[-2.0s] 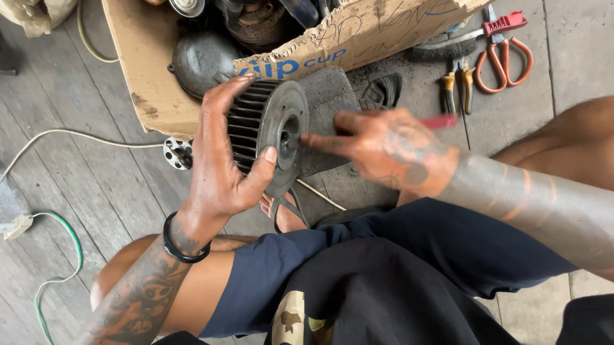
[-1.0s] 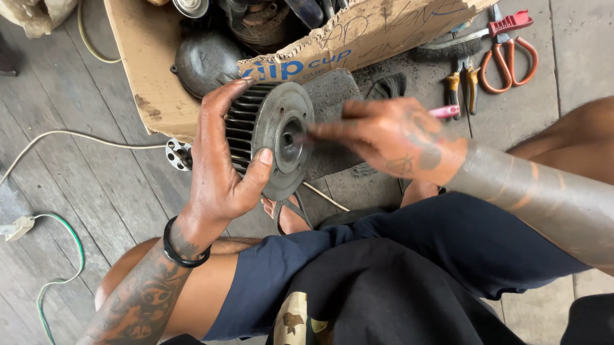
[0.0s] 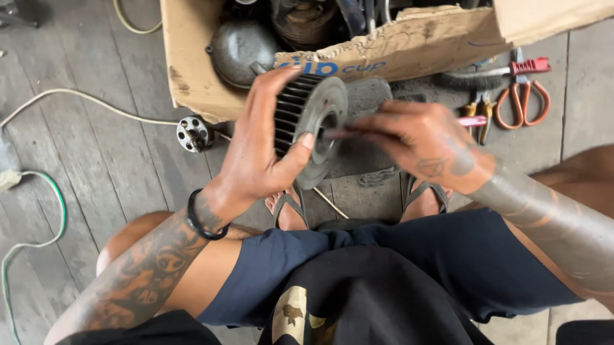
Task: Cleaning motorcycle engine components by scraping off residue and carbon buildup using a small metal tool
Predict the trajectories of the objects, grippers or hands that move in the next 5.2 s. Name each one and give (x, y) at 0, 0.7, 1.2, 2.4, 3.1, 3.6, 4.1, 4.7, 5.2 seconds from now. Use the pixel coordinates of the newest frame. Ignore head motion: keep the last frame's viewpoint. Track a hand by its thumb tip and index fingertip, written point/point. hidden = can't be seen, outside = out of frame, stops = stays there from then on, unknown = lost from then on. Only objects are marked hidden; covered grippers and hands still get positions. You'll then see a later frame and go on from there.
small red-handled brush: (403, 127) (400, 123) (400, 124) (406, 132) (416, 141) (411, 128) (414, 109) (425, 93) (444, 110)
right hand: (370, 141)/(349, 131) (379, 137)/(335, 127) (376, 143)/(333, 130) (368, 141)/(334, 116) (384, 152)/(340, 138) (371, 144)/(334, 121) (363, 132)/(334, 117) (362, 126)/(340, 110) (393, 142)/(363, 134)

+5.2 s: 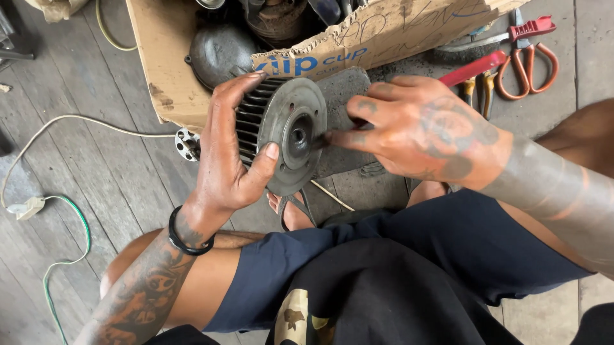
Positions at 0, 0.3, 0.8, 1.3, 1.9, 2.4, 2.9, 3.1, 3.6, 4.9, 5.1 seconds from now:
round grey finned metal fan wheel: (283, 134) (282, 136) (258, 133) (232, 158) (238, 143) (238, 132) (242, 128) (242, 127) (243, 132) stops
small red-handled brush: (411, 99) (389, 95) (412, 116) (327, 144) (339, 144) (340, 172) (361, 131) (351, 127) (343, 141) (359, 104) (365, 93)
left hand: (277, 146)/(257, 77) (280, 148)/(259, 81) (240, 137)/(228, 72) (233, 153)/(198, 98) (234, 136)/(201, 85) (222, 125)/(198, 64) (226, 125)/(204, 57) (228, 125)/(206, 56) (228, 128)/(207, 59) (232, 131)/(208, 62) (232, 131)/(208, 62)
right hand: (364, 137)/(331, 132) (342, 132)/(313, 121) (376, 136)/(356, 132) (320, 158)/(268, 141) (330, 162)/(285, 132) (367, 174)/(284, 130) (332, 147)/(289, 111) (319, 159)/(279, 99) (323, 158)/(279, 132) (331, 116)/(325, 101) (340, 113)/(337, 87)

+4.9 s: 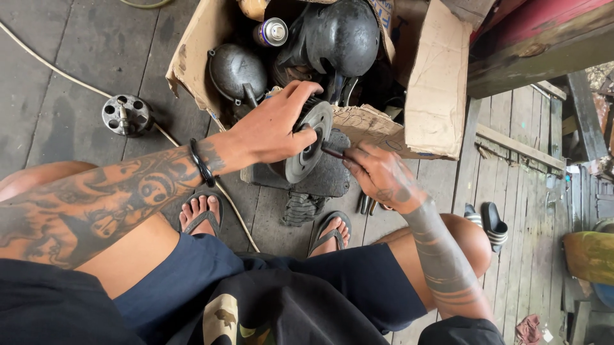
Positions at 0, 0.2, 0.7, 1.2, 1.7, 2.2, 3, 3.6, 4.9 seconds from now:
small red-handled brush: (366, 167) (363, 164) (362, 161) (354, 168) (358, 166) (364, 156) stops
right hand: (348, 164)/(343, 155) (343, 167)/(347, 153) (338, 156)/(339, 153) (337, 161)/(332, 161) (343, 161)/(340, 160) (344, 151)/(338, 149) (346, 154)/(339, 145) (345, 153)/(340, 144) (341, 155)/(338, 147)

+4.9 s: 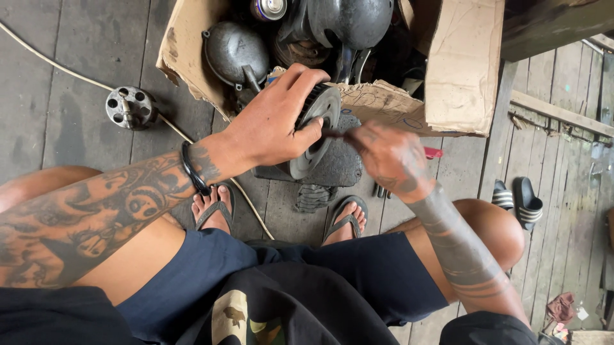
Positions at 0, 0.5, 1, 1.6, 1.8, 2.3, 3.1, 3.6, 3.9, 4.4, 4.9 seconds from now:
small red-handled brush: (380, 143) (384, 138) (382, 142) (377, 151) (371, 157) (366, 164) (378, 154) (377, 148) (372, 144) (368, 150) (372, 144)
right hand: (352, 142)/(349, 132) (354, 133)/(354, 131) (356, 139)/(354, 132) (354, 145)/(350, 139) (349, 146)/(347, 142) (349, 153)/(343, 155) (353, 150)/(347, 146) (352, 146)/(351, 146) (352, 140)/(350, 139) stops

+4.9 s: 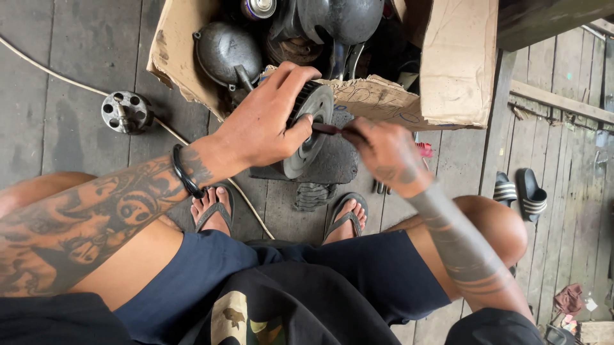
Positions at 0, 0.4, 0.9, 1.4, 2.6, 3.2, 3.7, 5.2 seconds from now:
small red-handled brush: (368, 140) (367, 149) (363, 148) (363, 150) (372, 160) (391, 141) (378, 139) (358, 163)
left hand: (305, 121)/(316, 73) (307, 121)/(318, 75) (306, 122)/(317, 77) (305, 125)/(319, 79) (300, 118)/(320, 74) (302, 120)/(324, 76) (304, 120)/(326, 77) (306, 119)/(329, 80)
right hand: (350, 138)/(345, 137) (345, 148)/(341, 147) (346, 149)/(342, 150) (345, 151)/(341, 147) (347, 152)/(339, 148) (379, 151)/(355, 144) (359, 142)/(341, 131) (337, 156)/(332, 149)

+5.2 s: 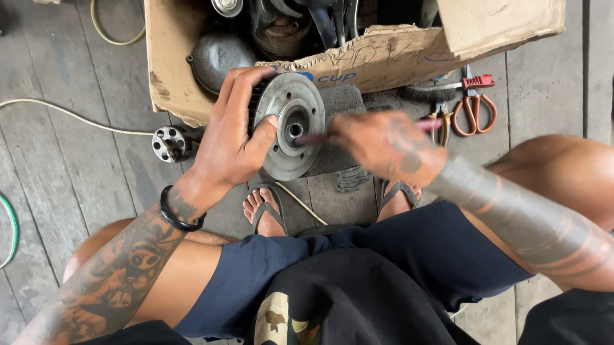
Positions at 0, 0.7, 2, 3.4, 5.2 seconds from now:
small red-handled brush: (369, 132) (371, 112) (371, 118) (377, 108) (381, 108)
right hand: (342, 133)/(337, 127) (342, 121)/(327, 112) (340, 120)/(323, 113) (343, 119)/(328, 112) (358, 110)/(340, 106)

